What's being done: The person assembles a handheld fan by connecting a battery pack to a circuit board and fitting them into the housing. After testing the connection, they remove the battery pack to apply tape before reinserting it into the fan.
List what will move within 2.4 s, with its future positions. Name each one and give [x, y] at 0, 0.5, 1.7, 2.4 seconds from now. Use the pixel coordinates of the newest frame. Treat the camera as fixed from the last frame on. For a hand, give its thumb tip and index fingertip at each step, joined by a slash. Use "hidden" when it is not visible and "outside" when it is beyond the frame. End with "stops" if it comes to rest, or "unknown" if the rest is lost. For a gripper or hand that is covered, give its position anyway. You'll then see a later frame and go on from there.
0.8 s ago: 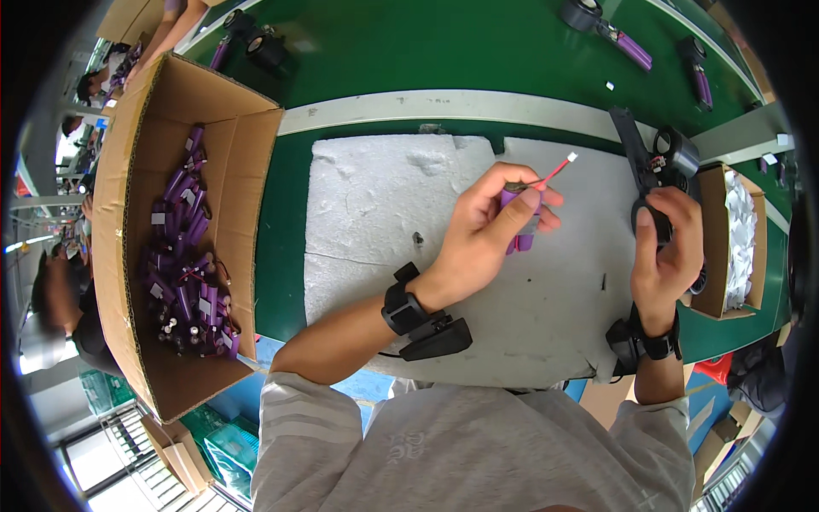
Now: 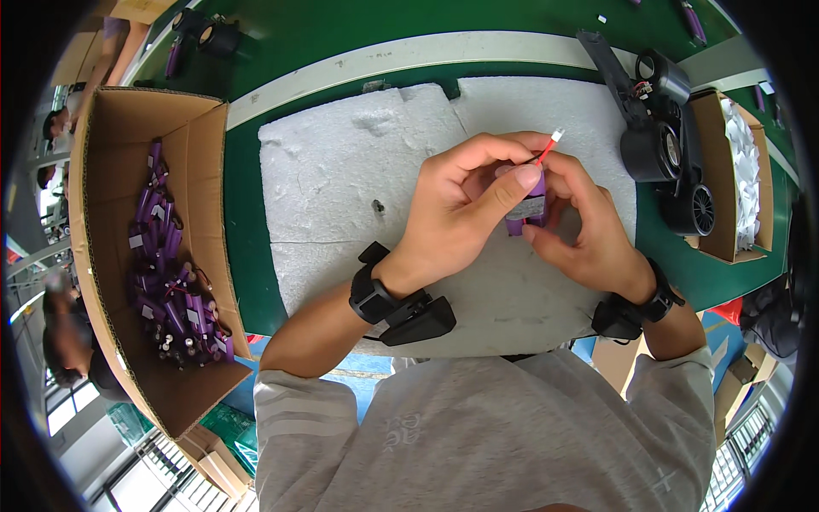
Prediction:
purple battery pack with red wire: [526, 202] [527, 205] [523, 200] [568, 184]
black handheld fan housing: [220, 37] [220, 37] [237, 14] [538, 233]
left hand: [529, 178]/[540, 162] [523, 174]/[527, 160] [270, 3]/[229, 2] [461, 206]/[511, 193]
right hand: [528, 233]/[528, 155] [534, 230]/[529, 160] [523, 220]/[512, 164] [544, 216]/[543, 169]

